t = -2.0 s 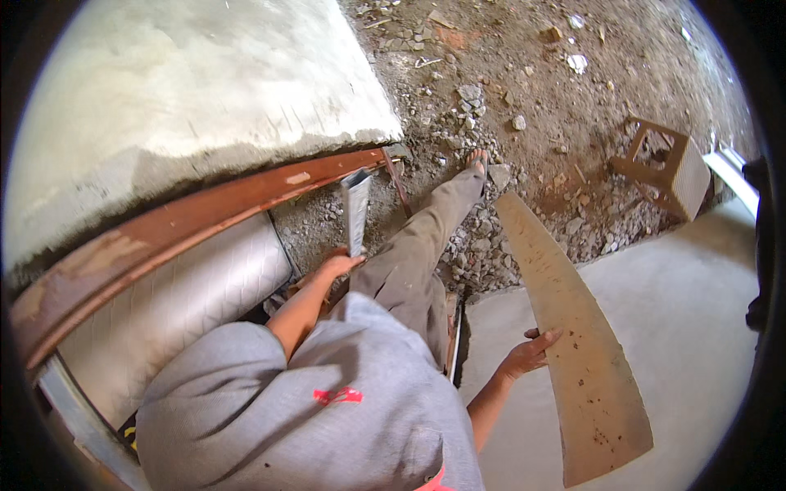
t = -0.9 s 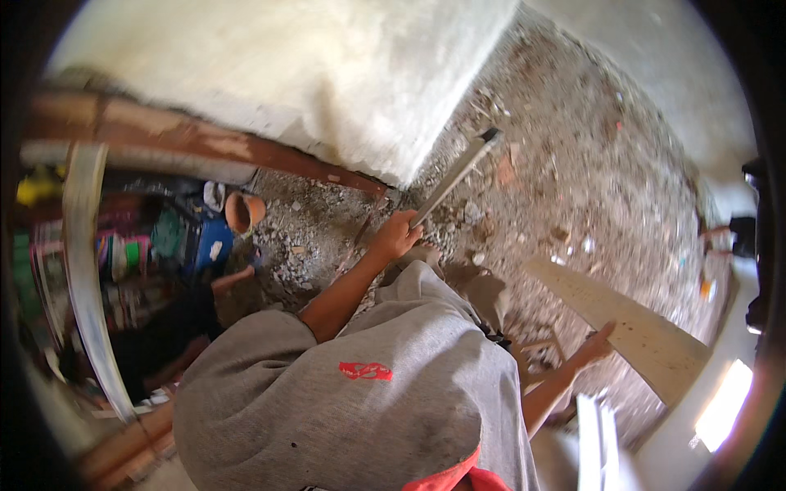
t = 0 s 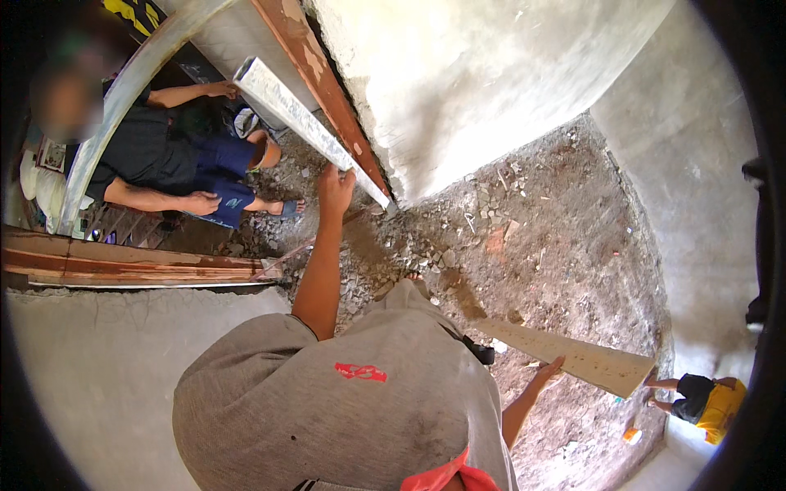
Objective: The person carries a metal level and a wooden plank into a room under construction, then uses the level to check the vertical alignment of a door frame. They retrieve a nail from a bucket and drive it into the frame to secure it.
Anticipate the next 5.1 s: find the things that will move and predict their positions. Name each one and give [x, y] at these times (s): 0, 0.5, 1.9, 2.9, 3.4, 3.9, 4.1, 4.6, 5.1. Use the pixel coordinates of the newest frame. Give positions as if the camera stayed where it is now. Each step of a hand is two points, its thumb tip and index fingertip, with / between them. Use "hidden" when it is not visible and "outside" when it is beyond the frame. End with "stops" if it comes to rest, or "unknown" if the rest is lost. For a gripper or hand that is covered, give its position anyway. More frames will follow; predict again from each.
metal level (rectangular aluminium tube): [338, 156] [356, 136] [358, 143] [361, 136] [359, 131] stops
wooden plank: [565, 355] [557, 358] [543, 379] [545, 369] [553, 360] [555, 355] [557, 353] [552, 360] [548, 367]
left hand: [353, 171]/[346, 163] [365, 152]/[357, 141] [366, 159]/[361, 151] [367, 152]/[361, 154] [365, 145]/[359, 148] [358, 134]/[350, 135] stops
right hand: [567, 354]/[554, 354] [556, 360]/[546, 360] [545, 381]/[538, 383] [548, 373]/[541, 375] [554, 360]/[550, 360] [556, 354]/[549, 356] [556, 353]/[550, 354] [551, 360]/[544, 361] [548, 368]/[541, 368]

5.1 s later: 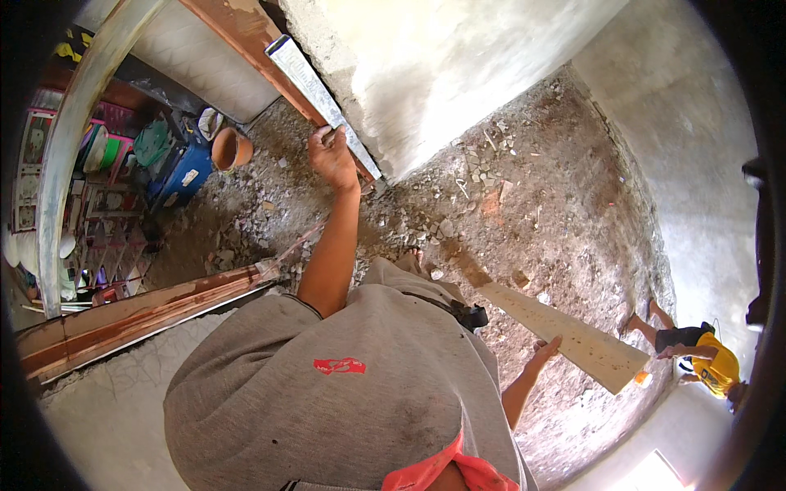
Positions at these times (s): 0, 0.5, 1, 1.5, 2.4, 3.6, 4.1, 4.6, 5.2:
metal level (rectangular aluminium tube): [335, 120] [339, 121] [332, 101] [334, 98] [332, 114] [345, 140] [321, 122] [326, 124] [328, 109]
wooden plank: [562, 334] [563, 330] [565, 334] [581, 320] [571, 342] [567, 180] [511, 97] [500, 79] [493, 90]
left hand: [342, 127]/[331, 128] [342, 128]/[333, 128] [338, 114]/[324, 113] [342, 108]/[327, 111] [328, 104]/[314, 109] [311, 114]/[303, 108] [317, 120]/[305, 122] [315, 123]/[304, 127] [320, 118]/[309, 115]
right hand: [563, 335]/[555, 334] [562, 329]/[554, 329] [562, 310]/[556, 309] [573, 293]/[567, 292] [575, 342]/[568, 338] [534, 187]/[536, 179] [501, 109]/[499, 109] [497, 94]/[509, 85] [473, 146]/[468, 153]

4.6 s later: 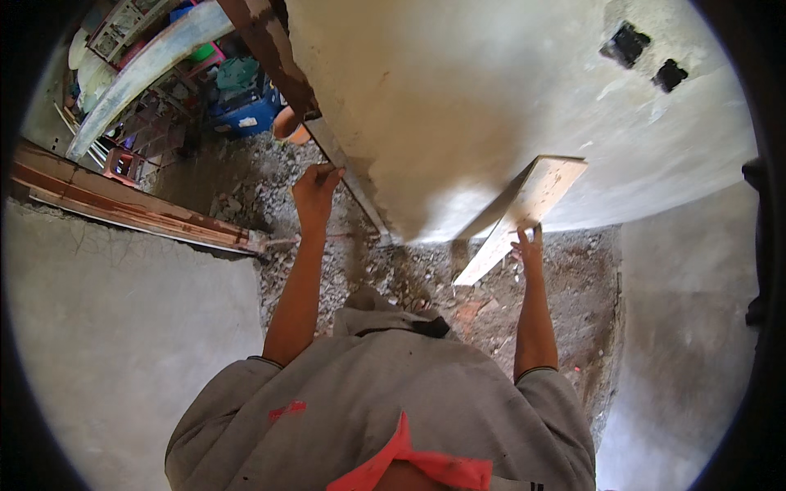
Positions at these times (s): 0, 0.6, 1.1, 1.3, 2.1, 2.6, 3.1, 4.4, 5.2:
metal level (rectangular aluminium tube): [348, 178] [352, 170] [358, 172] [356, 177] [357, 172] [343, 182] [326, 215] [357, 168] [344, 161]
left hand: [339, 173]/[331, 170] [341, 174]/[337, 165] [326, 142]/[318, 122] [321, 138]/[312, 114] [324, 136]/[313, 111] [300, 147]/[290, 130] [254, 209]/[248, 190] [324, 136]/[326, 122] [342, 150]/[336, 133]
right hand: [520, 228]/[538, 224] [470, 260]/[464, 262] [382, 210]/[374, 202] [376, 207]/[369, 201] [371, 200]/[374, 201] [370, 204]/[366, 200] [357, 220]/[355, 218] [374, 211]/[376, 210] [348, 168]/[365, 166]

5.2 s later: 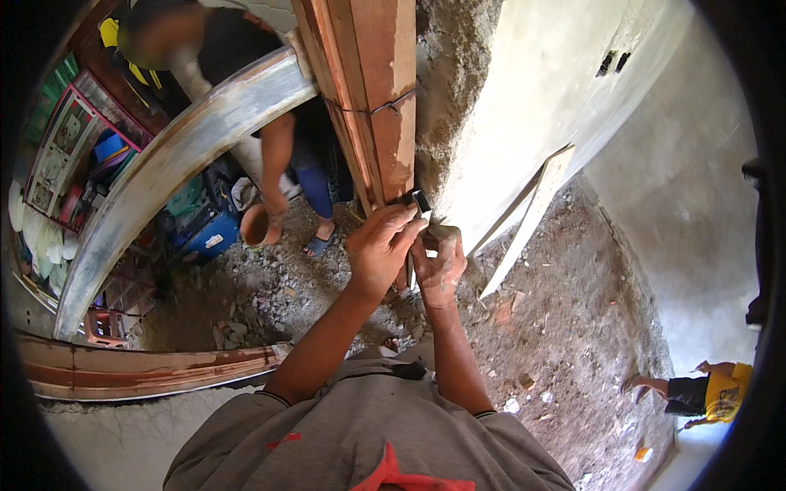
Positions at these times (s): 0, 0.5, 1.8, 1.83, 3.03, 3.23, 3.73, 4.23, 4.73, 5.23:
metal level (rectangular aluminium tube): [416, 233] [419, 221] [394, 244] [392, 243] [418, 237] [420, 237] [424, 230] [430, 214] [434, 218] [419, 235]
left hand: [419, 223]/[411, 208] [420, 222]/[413, 207] [391, 220]/[383, 199] [390, 220]/[383, 200] [418, 221]/[411, 201] [419, 222]/[411, 204] [420, 222]/[413, 204] [426, 218]/[417, 212] [427, 216]/[420, 210] [377, 292]/[377, 282]
right hand: [412, 238]/[429, 230] [416, 234]/[430, 230] [409, 275]/[399, 274] [410, 275]/[400, 273] [414, 264]/[419, 269] [413, 263]/[418, 271] [414, 264]/[420, 269] [427, 236]/[443, 237] [435, 232]/[451, 233] [433, 229]/[452, 243]

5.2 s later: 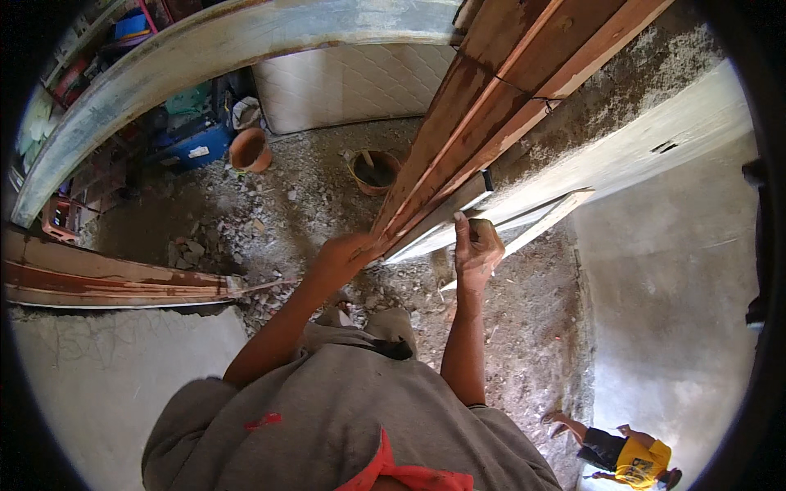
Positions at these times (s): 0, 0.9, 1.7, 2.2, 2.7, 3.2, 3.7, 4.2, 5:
metal level (rectangular aluminium tube): [440, 216] [410, 222] [402, 318] [285, 353] [247, 397] [267, 345] [224, 292] [216, 225] [272, 37]
left hand: [378, 257]/[377, 246] [400, 248]/[382, 219] [402, 313]/[415, 296] [253, 331]/[249, 319] [202, 381]/[207, 387] [228, 298]/[241, 301] [191, 245]/[204, 249] [158, 193]/[160, 206] [262, 4]/[279, 11]
right hand: [460, 215]/[470, 235] [446, 252]/[450, 262] [324, 442]/[334, 442] [420, 387]/[421, 386] [376, 408]/[395, 396] [365, 432]/[374, 422] [287, 373]/[301, 361] [268, 253]/[278, 246] [323, 98]/[338, 95]

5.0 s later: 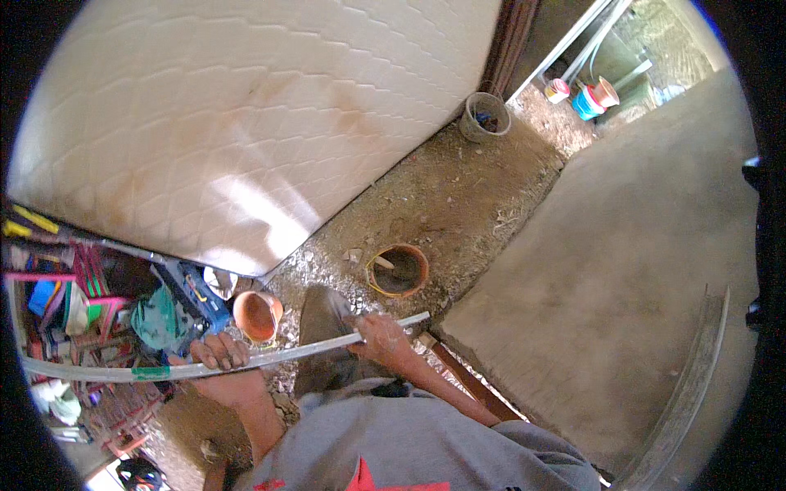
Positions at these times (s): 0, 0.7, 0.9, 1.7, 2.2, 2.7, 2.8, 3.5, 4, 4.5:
metal level (rectangular aluminium tube): [233, 365] outside [441, 4] [460, 127] [457, 159] [480, 177] [485, 176] [482, 178] [478, 182] [474, 175]
small bunch of nails: hidden hidden hidden hidden hidden hidden hidden hidden [474, 138] [488, 128]
left hand: [170, 356]/[209, 362] outside/[414, 6] outside/[446, 15] [465, 127]/[457, 130] [467, 160]/[458, 165] [479, 176]/[467, 171] [479, 175]/[469, 170] [478, 177]/[470, 175] [477, 182]/[467, 179] [474, 173]/[466, 173]
right hand: [349, 349]/[358, 325] [436, 302]/[428, 308] [432, 279]/[425, 283] [514, 137]/[507, 147] [517, 127]/[512, 126] [477, 144]/[478, 141] [475, 144]/[476, 142] [472, 151]/[473, 153] [481, 137]/[481, 140] [491, 127]/[490, 130]

